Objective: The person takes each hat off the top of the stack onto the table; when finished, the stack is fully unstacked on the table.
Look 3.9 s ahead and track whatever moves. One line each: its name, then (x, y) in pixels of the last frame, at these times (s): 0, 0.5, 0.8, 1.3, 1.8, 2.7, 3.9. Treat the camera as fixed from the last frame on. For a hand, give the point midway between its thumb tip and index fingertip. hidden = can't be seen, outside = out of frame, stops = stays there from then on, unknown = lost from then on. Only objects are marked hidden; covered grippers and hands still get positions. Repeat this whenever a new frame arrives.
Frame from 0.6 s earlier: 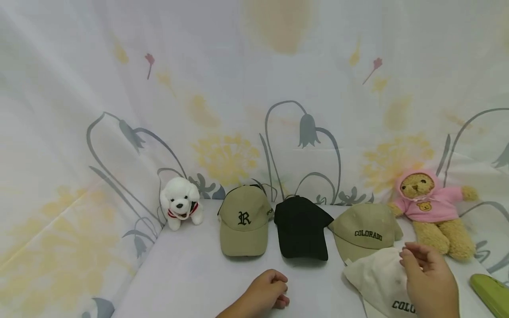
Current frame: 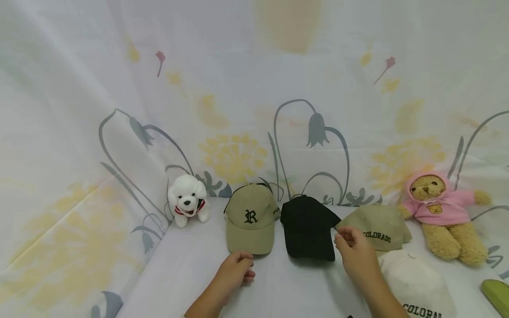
khaki cap with gothic R: (251, 219) (251, 219) (251, 219) (251, 219) (249, 219) (249, 223) (254, 239)
left hand: (255, 258) (229, 244) (224, 242) (225, 242) (228, 243) (230, 247) (234, 265)
right hand: (337, 230) (301, 226) (288, 221) (280, 216) (277, 218) (278, 216) (286, 228)

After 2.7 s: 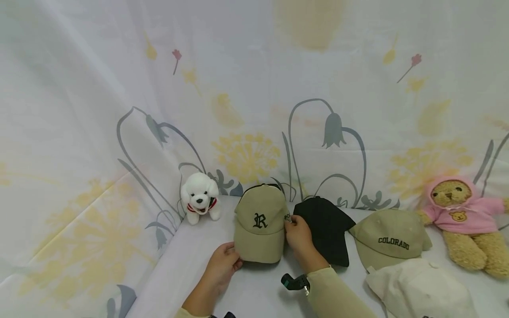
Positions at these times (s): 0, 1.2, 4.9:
khaki cap with gothic R: (260, 223) (266, 240) (338, 292)
left hand: (241, 246) (245, 265) unknown
right hand: (290, 217) (298, 229) (364, 289)

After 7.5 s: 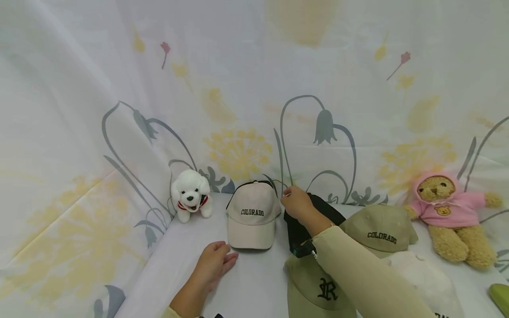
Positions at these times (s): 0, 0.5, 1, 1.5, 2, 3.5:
pale pink COLORADO cap: (252, 216) (252, 216) (251, 215) (251, 215) (250, 216) (247, 229)
left hand: (230, 242) (231, 241) (232, 242) (233, 242) (232, 242) (227, 259)
right hand: (285, 196) (281, 198) (278, 206) (279, 205) (278, 208) (277, 220)

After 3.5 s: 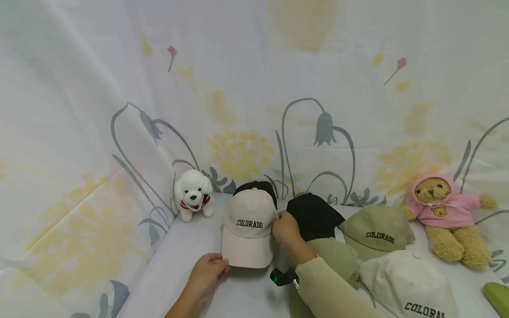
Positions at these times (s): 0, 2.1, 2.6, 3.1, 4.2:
pale pink COLORADO cap: (249, 228) (243, 271) stops
right hand: (277, 219) (272, 257) (272, 256) (274, 245) unknown

